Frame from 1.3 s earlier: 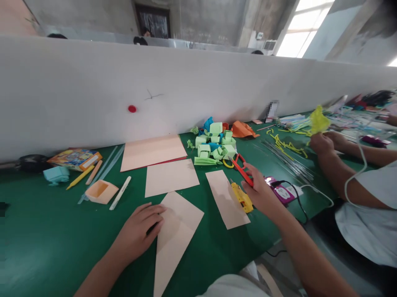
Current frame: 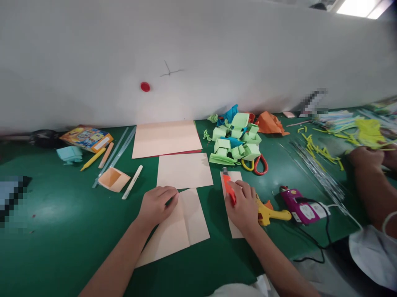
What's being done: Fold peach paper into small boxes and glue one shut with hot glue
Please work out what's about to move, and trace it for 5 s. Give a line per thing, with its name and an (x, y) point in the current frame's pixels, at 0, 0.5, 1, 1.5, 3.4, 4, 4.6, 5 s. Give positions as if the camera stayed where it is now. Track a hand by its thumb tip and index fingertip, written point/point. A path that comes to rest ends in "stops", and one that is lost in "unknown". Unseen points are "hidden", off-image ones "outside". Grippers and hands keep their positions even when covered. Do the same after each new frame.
peach paper square folded into a triangle: (169, 234) (174, 239) (177, 238) (178, 237) (171, 251) (188, 185) (184, 196) (185, 196)
orange utility knife: (229, 187) (235, 194) stops
peach paper offcut strip: (195, 215) (197, 225) (192, 229) (196, 230) hidden (49, 243) stops
left hand: (176, 196)/(179, 197) (180, 207)/(183, 202) (175, 213)/(179, 196) (175, 213)/(179, 197) unknown
right hand: (230, 196)/(227, 185) (190, 217)/(185, 197) (189, 220)/(186, 198) (192, 220)/(186, 199) (189, 244)/(179, 238) (199, 191)/(193, 184) (194, 195)/(194, 195) (201, 189)/(196, 186)

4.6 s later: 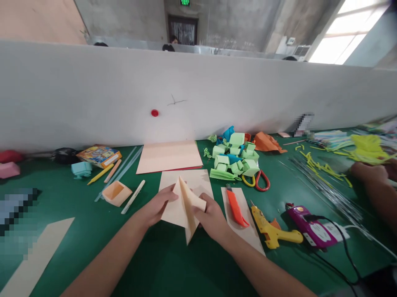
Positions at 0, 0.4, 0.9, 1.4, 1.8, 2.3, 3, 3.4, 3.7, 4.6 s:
peach paper square folded into a triangle: (184, 208) (185, 209) (183, 209) (184, 217) (185, 218) stops
left hand: (183, 198)/(190, 186) (174, 201)/(177, 201) (169, 193)/(180, 194) (170, 210)/(185, 206) (178, 228)/(186, 209) (179, 229)/(187, 216) (181, 231)/(188, 226) (181, 231)/(187, 228) stops
right hand: (194, 208)/(194, 208) (201, 201)/(196, 200) (208, 202)/(195, 199) (206, 213)/(187, 213) (201, 217)/(188, 212) (201, 226)/(184, 218) (195, 226)/(187, 228) stops

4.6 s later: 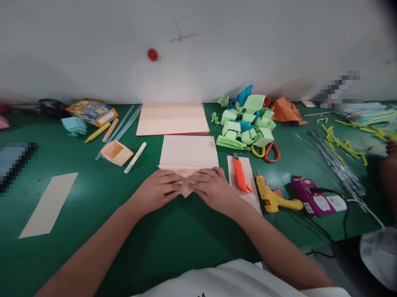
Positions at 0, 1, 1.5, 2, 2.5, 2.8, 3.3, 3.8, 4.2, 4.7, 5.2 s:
left hand: (181, 191)/(186, 189) (176, 189)/(179, 186) (176, 188)/(180, 175) (175, 188)/(176, 171) (173, 191)/(176, 174) (168, 186)/(172, 179) (168, 187)/(172, 180) (168, 198)/(175, 181) (168, 198)/(170, 179) stops
right hand: (197, 188)/(188, 190) (199, 190)/(188, 193) (200, 190)/(188, 192) (201, 190)/(188, 191) (200, 190)/(187, 191) (200, 190)/(188, 191) (201, 190)/(188, 192) (188, 201)/(187, 190) stops

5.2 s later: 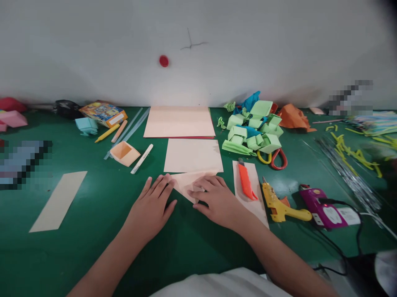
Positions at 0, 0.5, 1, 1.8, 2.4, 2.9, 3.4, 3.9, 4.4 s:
peach paper square folded into a triangle: (188, 184) (188, 184) (187, 184) (189, 186) (192, 185) (191, 189) (192, 193) (191, 195) (191, 196)
left hand: (174, 200)/(176, 182) (174, 199)/(176, 182) (176, 206)/(176, 183) (176, 209)/(180, 185) (176, 209)/(179, 185) (175, 203)/(177, 188) (180, 210)/(193, 201) (185, 213)/(193, 211) (184, 220)/(187, 214)
right hand: (194, 205)/(187, 194) (195, 202)/(190, 198) (195, 195)/(185, 187) (202, 188)/(192, 174) (223, 181)/(214, 174) (220, 181)/(216, 179) (220, 185)/(216, 183) (220, 186)/(216, 185) (221, 189)/(215, 182)

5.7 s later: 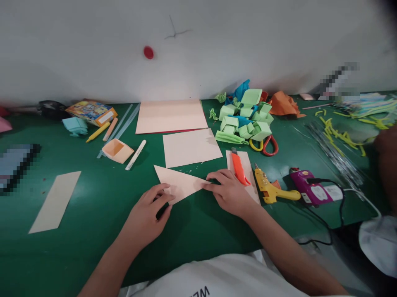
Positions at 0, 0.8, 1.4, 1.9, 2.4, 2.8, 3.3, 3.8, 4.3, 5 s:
left hand: (169, 204)/(175, 198) (169, 195)/(174, 195) (175, 189)/(179, 162) (177, 179)/(180, 166) (178, 179)/(179, 171) (180, 173)/(178, 173) (179, 173)/(178, 175) (179, 172)/(177, 174) (174, 171)/(174, 172) (173, 173)/(177, 174)
right hand: (215, 187)/(202, 187) (198, 193)/(190, 183) (208, 180)/(203, 178) (207, 190)/(198, 179) (201, 197)/(192, 189) (201, 196)/(191, 189) (201, 196)/(191, 189) (201, 198)/(191, 191) (185, 221)/(173, 204) (178, 229)/(169, 202)

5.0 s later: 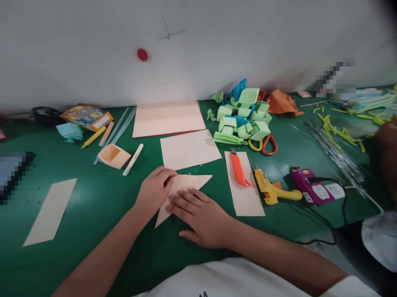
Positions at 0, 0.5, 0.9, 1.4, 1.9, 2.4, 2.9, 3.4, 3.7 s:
peach paper square folded into a triangle: (180, 188) (181, 188) (181, 192) (181, 192) (188, 193) (195, 195) (197, 197) (196, 194) (196, 191)
right hand: (178, 236)/(169, 207) (179, 236)/(170, 204) (205, 211)/(202, 185) (211, 207)/(206, 188) (215, 190)/(224, 162) (222, 199)/(207, 189) (217, 200)/(203, 199) (203, 210)/(196, 201) (201, 207)/(197, 208)

